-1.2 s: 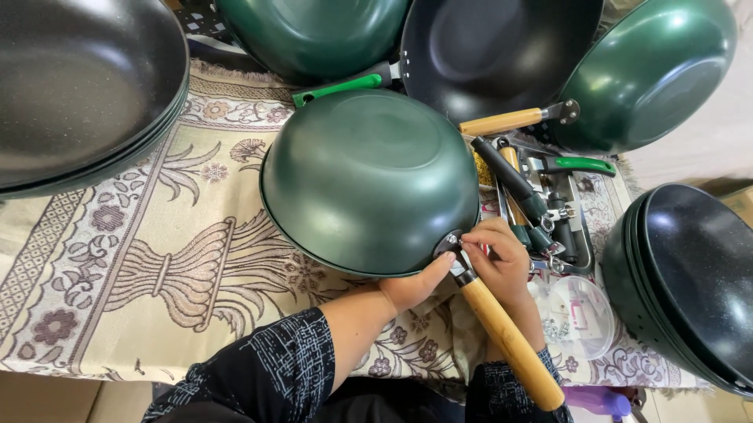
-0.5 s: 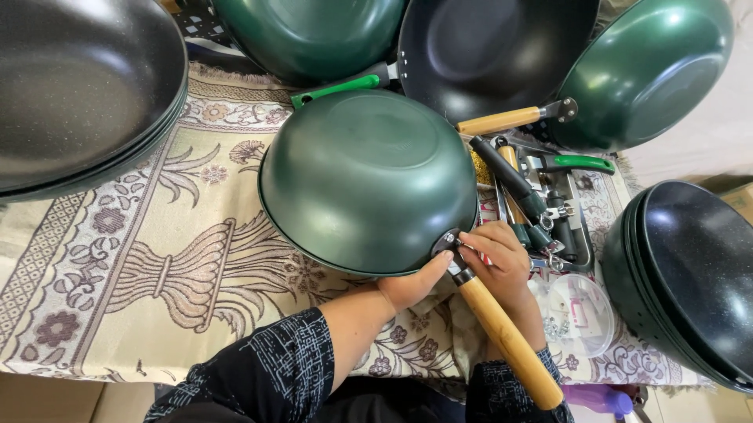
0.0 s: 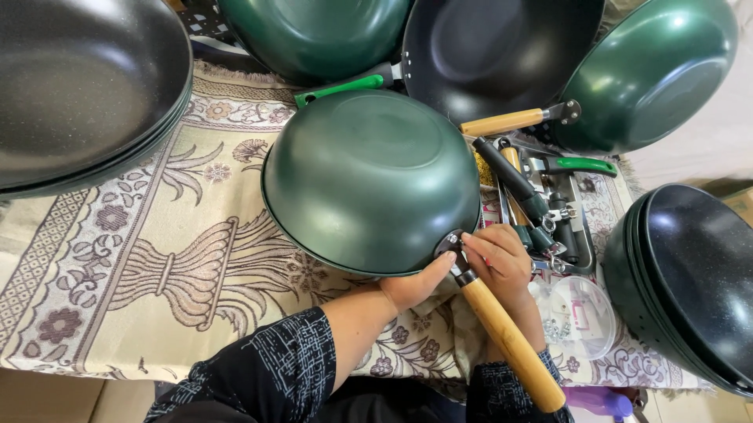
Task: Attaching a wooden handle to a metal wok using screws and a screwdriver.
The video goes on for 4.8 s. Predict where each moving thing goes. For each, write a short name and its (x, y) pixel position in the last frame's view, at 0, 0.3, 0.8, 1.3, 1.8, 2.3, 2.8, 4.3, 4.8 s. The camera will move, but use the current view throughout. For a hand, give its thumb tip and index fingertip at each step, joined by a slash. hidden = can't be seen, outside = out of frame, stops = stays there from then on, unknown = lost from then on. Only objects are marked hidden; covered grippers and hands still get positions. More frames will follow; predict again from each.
green metal wok: (371, 182) (370, 183) (369, 183) (370, 182) (369, 183) (369, 183) (372, 182) (358, 203) (353, 193)
wooden handle with metal bracket: (508, 336) (508, 336) (506, 337) (506, 337) (506, 337) (506, 336) (508, 334) (530, 322) (528, 301)
small red screwdriver: (480, 255) (484, 256) (483, 255) (486, 254) (485, 254) (483, 254) (480, 251) (472, 245) (501, 224)
right hand: (463, 243)/(463, 239) (462, 244)/(464, 238) (464, 245)/(465, 237) (475, 242)/(467, 236) (469, 243)/(467, 239) (462, 245)/(464, 236) (461, 245)/(466, 236) (455, 241)/(454, 234) (445, 274)/(454, 212)

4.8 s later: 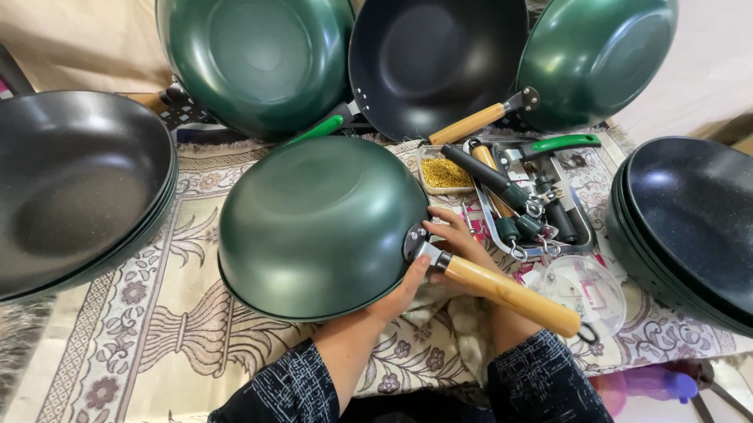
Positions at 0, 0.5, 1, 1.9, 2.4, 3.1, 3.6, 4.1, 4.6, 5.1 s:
green metal wok: (322, 227) (330, 219) (322, 220) (317, 217) (324, 217) (322, 212) (325, 215) (316, 210) stops
wooden handle with metal bracket: (501, 291) (515, 257) (510, 260) (511, 255) (519, 259) (519, 257) (506, 273) (494, 269) (493, 268) (481, 276)
left hand: (428, 253)/(407, 232) (432, 250)/(409, 232) (417, 254)/(399, 239) (404, 256)/(389, 222) (409, 262)/(382, 230) (392, 251)/(375, 221) (382, 254)/(352, 223) (362, 255)/(383, 243) (358, 251)/(380, 239) (348, 255)/(373, 250)
right hand: (427, 282)/(424, 222) (441, 246)/(435, 208) (480, 323)/(470, 311) (568, 286)/(572, 294) (569, 276)/(570, 279) (422, 241)/(428, 237) (391, 237)/(395, 222) (391, 241)/(388, 233) (386, 238)/(382, 238) (375, 243)/(367, 247)

